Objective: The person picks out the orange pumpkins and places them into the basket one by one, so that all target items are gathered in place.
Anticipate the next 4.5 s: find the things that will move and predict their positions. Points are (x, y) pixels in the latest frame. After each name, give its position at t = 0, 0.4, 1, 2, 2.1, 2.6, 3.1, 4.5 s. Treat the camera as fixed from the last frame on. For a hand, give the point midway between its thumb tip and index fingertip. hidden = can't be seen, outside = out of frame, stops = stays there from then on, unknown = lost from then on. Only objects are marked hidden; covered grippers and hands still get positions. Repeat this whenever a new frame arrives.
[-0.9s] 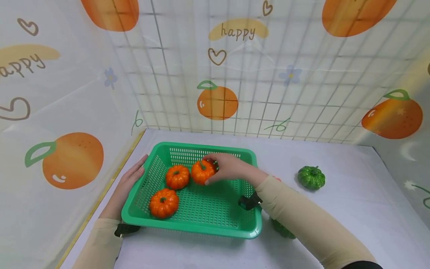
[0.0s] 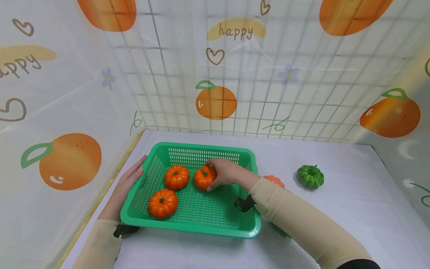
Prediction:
right hand: (205, 176) (205, 177) (204, 175) (223, 160) (228, 159) (255, 162) (277, 167) (275, 183)

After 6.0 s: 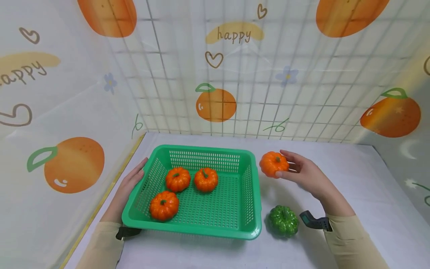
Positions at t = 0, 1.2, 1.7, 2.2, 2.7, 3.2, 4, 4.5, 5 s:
small orange pumpkin: (274, 164) (224, 175) (218, 188) (211, 199) (211, 203) (211, 205) stops
right hand: (275, 162) (223, 171) (216, 186) (208, 197) (209, 200) (210, 204) (210, 203) (210, 201) (212, 195)

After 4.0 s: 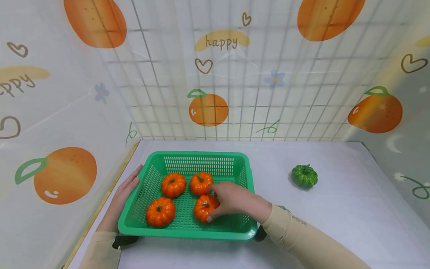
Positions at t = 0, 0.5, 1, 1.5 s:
right hand: (205, 206) (205, 204) (208, 198) (218, 186)

